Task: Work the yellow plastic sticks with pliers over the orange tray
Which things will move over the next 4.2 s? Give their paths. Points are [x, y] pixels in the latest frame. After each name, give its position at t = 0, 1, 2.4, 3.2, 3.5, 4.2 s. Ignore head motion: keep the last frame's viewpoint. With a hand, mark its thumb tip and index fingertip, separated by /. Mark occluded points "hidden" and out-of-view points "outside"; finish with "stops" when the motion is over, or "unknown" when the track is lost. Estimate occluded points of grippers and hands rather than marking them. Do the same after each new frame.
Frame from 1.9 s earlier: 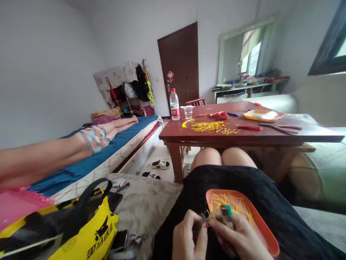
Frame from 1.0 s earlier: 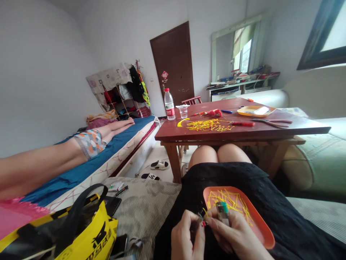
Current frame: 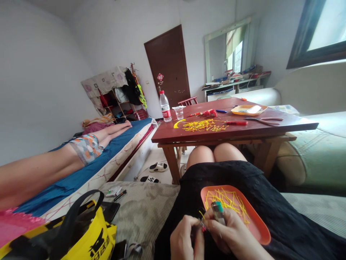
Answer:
green-topped lighter: [218, 212] [218, 217] [219, 217] [218, 217] [219, 217] [215, 247]
bundle of thin wires with red band: [202, 227] [189, 216] [191, 216] [187, 221] [190, 218] [197, 222]
yellow plastic stick: [202, 214] [203, 219] [203, 223] [204, 226] [204, 225] hidden
left hand: [198, 225]/[202, 232] [197, 217]/[193, 226] [201, 222]/[196, 228] [204, 223]/[200, 231] [203, 221]/[201, 229] [204, 228]/[199, 239]
right hand: [201, 219]/[206, 226] [200, 220]/[206, 231] [202, 227]/[209, 237] [205, 228]/[209, 233] [205, 228]/[209, 229] [212, 250]/[208, 254]

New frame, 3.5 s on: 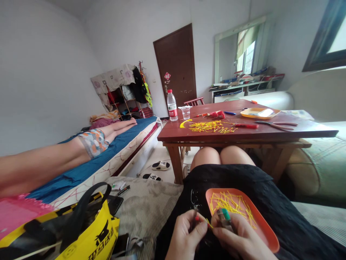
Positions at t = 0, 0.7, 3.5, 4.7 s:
green-topped lighter: [225, 218] [219, 247] [232, 227] [237, 240]
bundle of thin wires with red band: [195, 217] [202, 221] [188, 222] [202, 227]
yellow plastic stick: [210, 225] hidden [211, 233] [219, 236]
left hand: [209, 220]/[206, 228] [209, 227]/[203, 238] [206, 224]/[201, 236] [215, 233]/[211, 247]
right hand: [211, 228]/[214, 229] [216, 250]/[212, 254] [219, 231]/[222, 251] [211, 240]/[216, 246]

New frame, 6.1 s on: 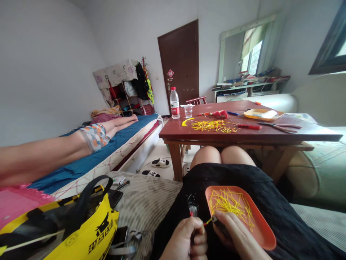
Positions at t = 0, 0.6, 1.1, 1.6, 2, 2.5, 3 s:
bundle of thin wires with red band: [193, 214] [191, 212] [199, 229] stops
right hand: [213, 209]/[221, 230] [214, 210]/[215, 227] [214, 220]/[227, 242] [220, 215]/[220, 229] [215, 217]/[223, 234] [219, 215]/[214, 225] [220, 214]/[217, 227]

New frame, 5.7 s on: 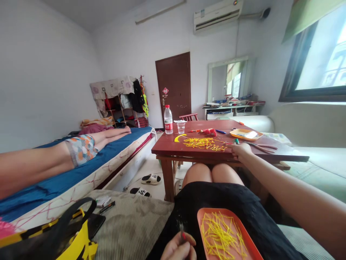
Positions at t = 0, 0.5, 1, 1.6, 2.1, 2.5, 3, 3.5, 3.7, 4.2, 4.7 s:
green-topped lighter: hidden [225, 221] [212, 213] [219, 236] [217, 244] [219, 241] stops
yellow plastic stick: hidden hidden hidden hidden outside [206, 252] [206, 255] [205, 255] [205, 256] stops

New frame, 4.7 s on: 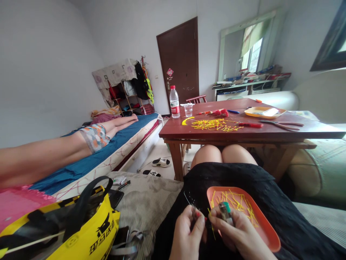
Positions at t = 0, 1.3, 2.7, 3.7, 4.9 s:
green-topped lighter: [226, 212] [225, 209] [226, 213] [223, 215] [214, 238]
bundle of thin wires with red band: [195, 214] [196, 213] [195, 213] [193, 217] [204, 218]
left hand: [205, 212]/[202, 224] [204, 212]/[202, 224] [205, 213]/[204, 225] [202, 211]/[202, 223] [207, 220]/[204, 235]
right hand: [209, 216]/[212, 223] [210, 212]/[212, 219] [210, 215]/[213, 222] [206, 221]/[212, 227] [213, 230]/[205, 232]

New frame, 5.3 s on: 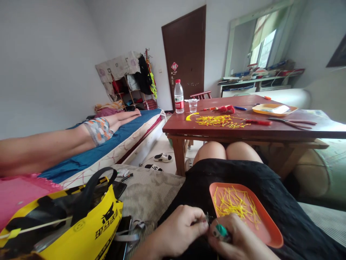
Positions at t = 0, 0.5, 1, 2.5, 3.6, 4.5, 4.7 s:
green-topped lighter: [222, 233] [228, 229] [225, 221] [239, 233] [228, 216] [230, 214] [230, 214]
bundle of thin wires with red band: [207, 220] [207, 231] [202, 227] [205, 245] [194, 213] [188, 212] [187, 212]
yellow plastic stick: hidden hidden [233, 247] hidden [214, 222] stops
left hand: [211, 226]/[207, 240] [225, 255]/[216, 258] [221, 249]/[208, 246] outside [218, 223]/[214, 230] [209, 218]/[210, 227] [207, 218]/[211, 227]
right hand: [212, 243]/[221, 252] outside [216, 235]/[223, 257] outside/[244, 258] [215, 226]/[216, 242] [218, 222]/[223, 241] [219, 223]/[224, 242]

